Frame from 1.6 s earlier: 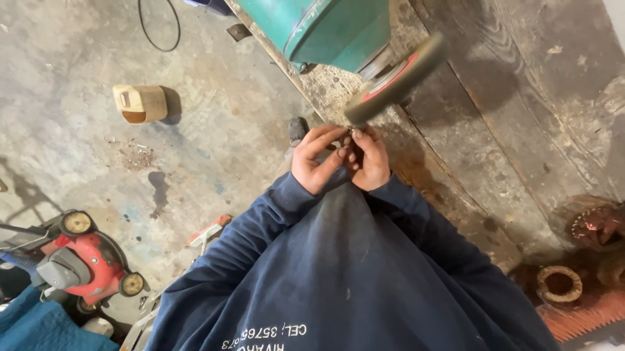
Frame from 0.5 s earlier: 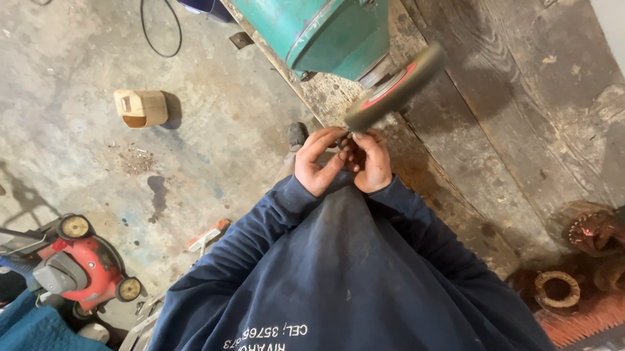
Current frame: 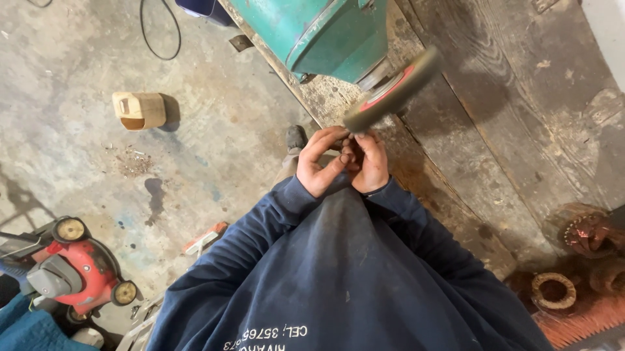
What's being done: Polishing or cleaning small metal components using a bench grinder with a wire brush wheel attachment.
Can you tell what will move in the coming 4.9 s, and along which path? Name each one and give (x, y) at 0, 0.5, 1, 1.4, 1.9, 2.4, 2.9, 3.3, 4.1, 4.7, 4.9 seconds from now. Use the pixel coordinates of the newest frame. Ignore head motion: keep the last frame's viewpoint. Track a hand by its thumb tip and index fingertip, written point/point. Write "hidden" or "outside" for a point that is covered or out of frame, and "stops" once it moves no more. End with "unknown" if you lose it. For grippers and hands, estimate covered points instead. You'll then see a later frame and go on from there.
small metal bolt: (351, 136) (349, 135) (350, 133) (351, 134) (348, 136) (341, 127) (342, 126) (341, 152) (240, 93) (230, 83) (229, 82)
left hand: (344, 158)/(344, 133) (343, 154)/(343, 130) (344, 154)/(344, 130) (344, 152)/(345, 128) (342, 142)/(345, 133) (335, 125)/(341, 126) (337, 122)/(343, 129) (333, 147)/(345, 154) (234, 96)/(245, 95) (223, 89)/(229, 90) (222, 86)/(227, 87)
right hand: (360, 132)/(355, 135) (358, 133)/(353, 139) (360, 131)/(354, 140) (361, 131)/(355, 142) (354, 137)/(352, 138) (357, 138)/(354, 139) (357, 139)/(353, 141) (357, 137)/(353, 138) (323, 178)/(319, 180) (291, 197)/(288, 195) (294, 197)/(290, 196)

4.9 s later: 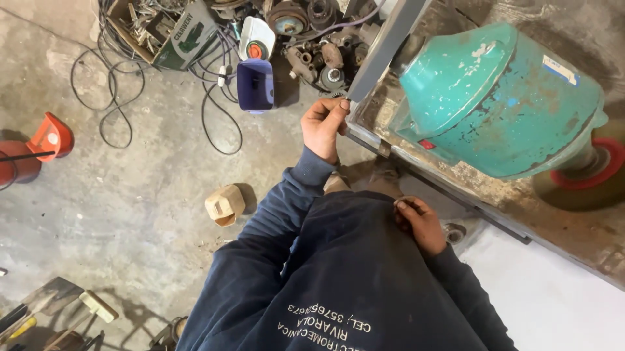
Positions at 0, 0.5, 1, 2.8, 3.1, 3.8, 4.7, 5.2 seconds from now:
left hand: (343, 104)/(344, 106) (344, 105)/(344, 106) (346, 110)/(344, 109) (251, 190)/(255, 190) (209, 165)/(210, 168) (332, 231)/(336, 220) (381, 211)/(381, 199) (452, 212)/(455, 201)
right hand: (401, 204)/(395, 205) (402, 201)/(396, 201) (398, 203)/(393, 202) (400, 182)/(400, 184) unknown

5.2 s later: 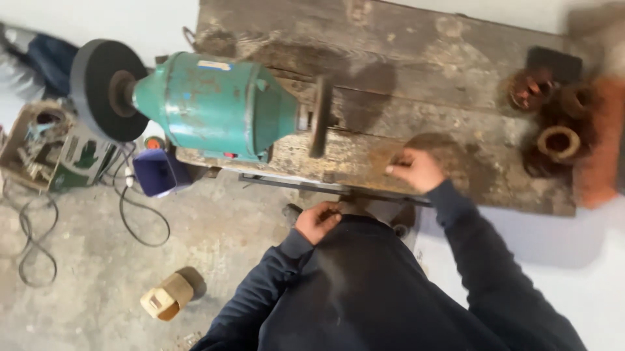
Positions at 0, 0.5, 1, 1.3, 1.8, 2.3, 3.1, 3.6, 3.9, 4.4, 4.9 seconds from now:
small metal bolt: (393, 164) (346, 187) (363, 138) (360, 124) (348, 113) (357, 117) (353, 111) (351, 115) (357, 121) (353, 114) (353, 113)
left hand: (339, 219)/(340, 209) (340, 187)/(341, 186) (374, 150)/(361, 140) (384, 146)/(357, 128) (369, 133)/(347, 114) (355, 119)/(353, 119) (363, 121)/(350, 111) (354, 120)/(350, 116) (353, 121)/(350, 123) (363, 117)/(350, 108) (362, 117)/(351, 108)
right hand: (389, 170)/(392, 163) (352, 185)/(349, 186) (368, 132)/(364, 137) (364, 117)/(363, 121) (352, 108)/(349, 112) (360, 116)/(360, 115) (356, 105)/(352, 109) (356, 112)/(354, 116) (361, 120)/(362, 125) (356, 116)/(354, 119) (356, 113)/(352, 115)

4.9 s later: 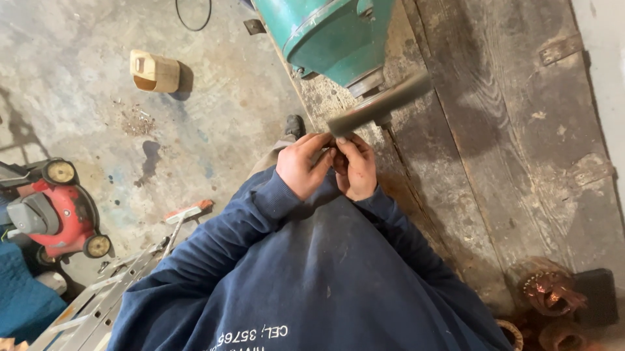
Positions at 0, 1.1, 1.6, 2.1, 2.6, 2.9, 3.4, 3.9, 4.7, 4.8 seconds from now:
small metal bolt: (334, 139) (335, 143) (336, 140) (335, 139) (336, 140) (335, 149) (334, 145) (334, 141) (331, 151) (333, 153)
left hand: (330, 155)/(332, 136) (329, 154)/(333, 143) (329, 151)/(332, 137) (329, 151)/(333, 136) (328, 149)/(332, 137) (329, 156)/(332, 148) (327, 151)/(329, 143) (327, 154)/(331, 140) (324, 155)/(326, 148) (323, 156)/(326, 148)
right hand: (342, 139)/(337, 137) (342, 144)/(338, 145) (343, 137)/(340, 138) (343, 136)/(340, 137) (344, 138)/(340, 138) (341, 150)/(339, 153) (337, 149)/(334, 151) (342, 140)/(339, 141) (342, 154)/(339, 156) (346, 151)/(338, 160)

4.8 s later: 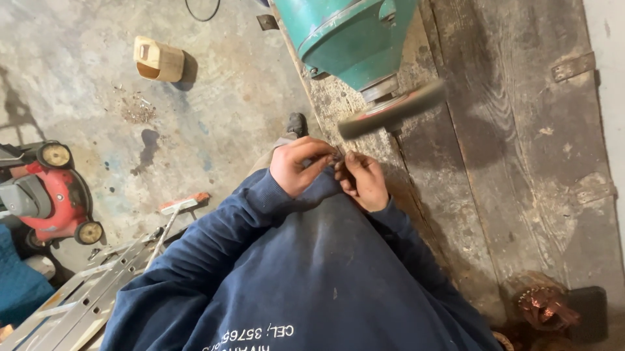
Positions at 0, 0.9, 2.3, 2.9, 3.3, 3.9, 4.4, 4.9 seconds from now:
small metal bolt: (336, 156) (338, 140) (338, 162) (339, 158) (337, 139) (338, 131) (336, 141) (332, 139)
left hand: (327, 157)/(331, 149) (333, 146)/(334, 141) (321, 167)/(330, 162) (332, 163)/(333, 156) (333, 146)/(334, 142) (333, 132)/(334, 132) (327, 140)/(328, 140) (326, 145)/(328, 138)
right hand: (348, 155)/(338, 164) (345, 140)/(340, 147) (375, 177)/(365, 182) (346, 159)/(344, 160) (342, 142)/(336, 148) (345, 132)/(338, 137) (343, 142)/(340, 146) (336, 142)/(332, 144)

